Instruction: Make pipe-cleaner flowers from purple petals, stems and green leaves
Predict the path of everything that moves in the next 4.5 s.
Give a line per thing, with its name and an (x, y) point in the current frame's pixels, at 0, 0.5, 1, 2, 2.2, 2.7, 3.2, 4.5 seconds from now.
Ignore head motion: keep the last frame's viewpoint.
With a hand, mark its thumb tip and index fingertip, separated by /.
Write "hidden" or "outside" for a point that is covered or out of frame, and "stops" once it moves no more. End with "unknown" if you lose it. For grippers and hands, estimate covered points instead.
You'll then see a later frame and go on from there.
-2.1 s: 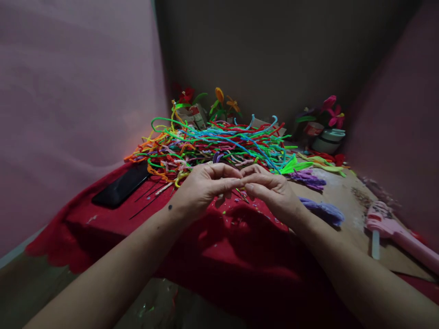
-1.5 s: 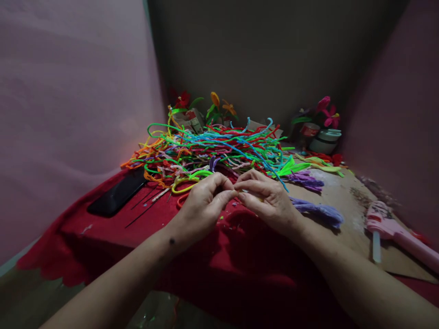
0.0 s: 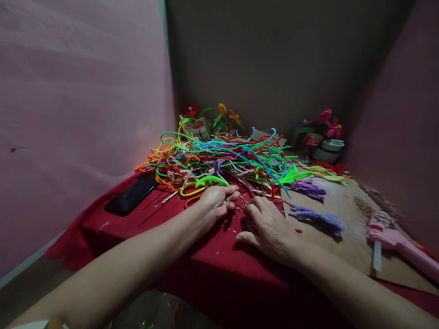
purple pipe-cleaner flower with green leaf: (218, 176) (223, 139) (236, 138) (243, 141) (244, 141) (252, 141) (258, 141) (257, 142)
left hand: (238, 190)/(237, 189) (247, 163)/(241, 175) (253, 163)/(247, 172) (251, 178)/(256, 178) (251, 179)/(254, 183) (258, 180)/(250, 173) (253, 175)/(251, 173) (258, 185)/(254, 188)
right hand: (236, 237)/(245, 220) (244, 179)/(238, 179) (259, 170)/(245, 179) (255, 183)/(256, 185) (254, 183)/(255, 187) (252, 186)/(255, 187) (256, 182)/(258, 186) (247, 189)/(253, 192)

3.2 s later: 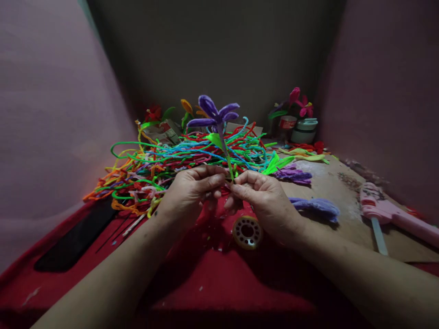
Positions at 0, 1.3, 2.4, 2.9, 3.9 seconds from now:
purple pipe-cleaner flower with green leaf: (219, 133) (217, 134) (225, 158) (228, 156) (223, 159)
left hand: (226, 178)/(226, 175) (235, 188)/(230, 194) (229, 181)/(225, 177) (233, 187)/(224, 186) (226, 193)/(236, 183)
right hand: (231, 186)/(235, 190) (222, 198)/(231, 198) (224, 199)/(216, 206) (225, 199)/(219, 205) (221, 199)/(221, 204)

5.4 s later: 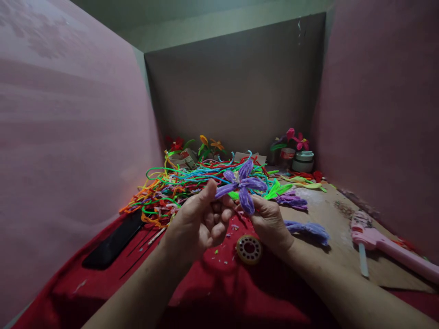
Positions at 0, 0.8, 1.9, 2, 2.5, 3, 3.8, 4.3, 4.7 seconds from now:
purple pipe-cleaner flower with green leaf: (240, 186) (237, 190) (244, 182) (244, 182) (237, 184) (241, 177) (302, 163) (298, 167) (295, 172)
left hand: (220, 187)/(231, 206) (226, 177)/(236, 164) (242, 203)/(242, 186) (241, 203)/(245, 184) (230, 204)/(243, 196) (227, 197)/(223, 174) (253, 232)/(255, 241) (243, 211)/(244, 215) (239, 211)/(238, 217)
right hand: (241, 207)/(236, 209) (236, 212)/(235, 221) (241, 199)/(235, 200) (241, 199)/(236, 204) (238, 200)/(236, 208) (240, 193)/(239, 201) (299, 173)/(303, 173) unknown

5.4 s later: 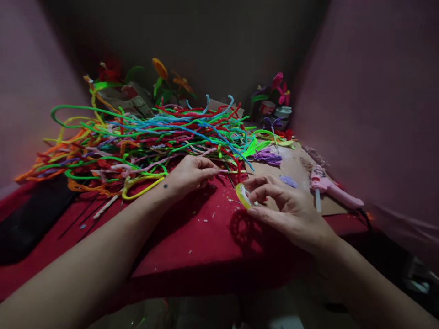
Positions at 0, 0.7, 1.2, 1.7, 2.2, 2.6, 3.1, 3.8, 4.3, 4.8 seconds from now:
yellow tape roll with white perforated core: (244, 196) (279, 199) stops
pile of multicolored pipe cleaners: (156, 143) (156, 143) (156, 143) (156, 143) (156, 143) (156, 143) (156, 143) (156, 143) (174, 129) (162, 119)
left hand: (221, 172)/(220, 176) (247, 180)/(251, 183) (238, 177)/(243, 177) (216, 151)/(220, 151) (185, 142)/(187, 141) (177, 161)/(177, 164) (178, 169)/(177, 172) (170, 158)/(172, 161) (173, 145)/(182, 143) unknown
right hand: (252, 209)/(255, 206) (277, 204)/(277, 204) unknown

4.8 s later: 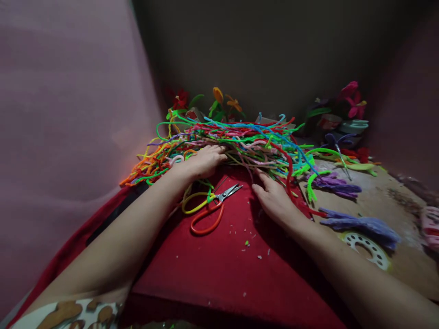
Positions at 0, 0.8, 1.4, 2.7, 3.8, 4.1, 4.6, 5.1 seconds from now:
pile of multicolored pipe cleaners: (228, 143) (229, 138) (228, 141) (220, 145) (218, 146) (225, 145) (228, 148) (228, 148)
thin wire stem with white stamens: hidden hidden hidden hidden hidden (256, 183) (254, 172) (281, 165)
right hand: (255, 184)/(249, 167) (266, 178)/(266, 155) (268, 182)/(262, 156) (275, 176)/(277, 146) (283, 172)/(291, 145) (285, 172)/(293, 147) (277, 179)/(267, 165) (300, 162)/(286, 156)

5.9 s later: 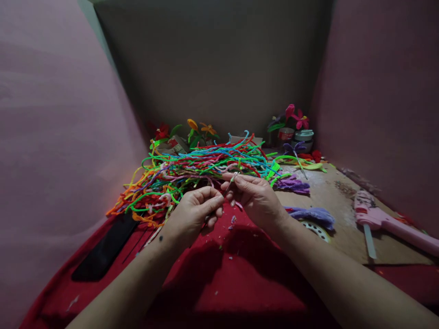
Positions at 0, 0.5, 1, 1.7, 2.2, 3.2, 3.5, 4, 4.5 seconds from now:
scissors with yellow and orange handles: (188, 222) (188, 222) (188, 222) (188, 222) (188, 222) (194, 216) (176, 230) (197, 223) (194, 222)
thin wire stem with white stamens: (222, 196) (220, 201) (217, 206) (237, 228) (236, 229) (235, 236) stops
left hand: (226, 196)/(221, 205) (224, 200)/(221, 209) (225, 200)/(224, 209) (189, 218)/(189, 215) (197, 190)/(202, 185) (196, 220)/(193, 211) (176, 231)/(175, 232) (180, 230)/(191, 215) (178, 228)/(187, 214)
right hand: (235, 179)/(227, 178) (234, 179)/(231, 180) (230, 185)/(226, 183) (225, 197)/(220, 198) (224, 201)/(219, 202) (221, 205)/(217, 207) (221, 203)/(217, 206) (221, 206)/(219, 207) (221, 211)/(221, 209)

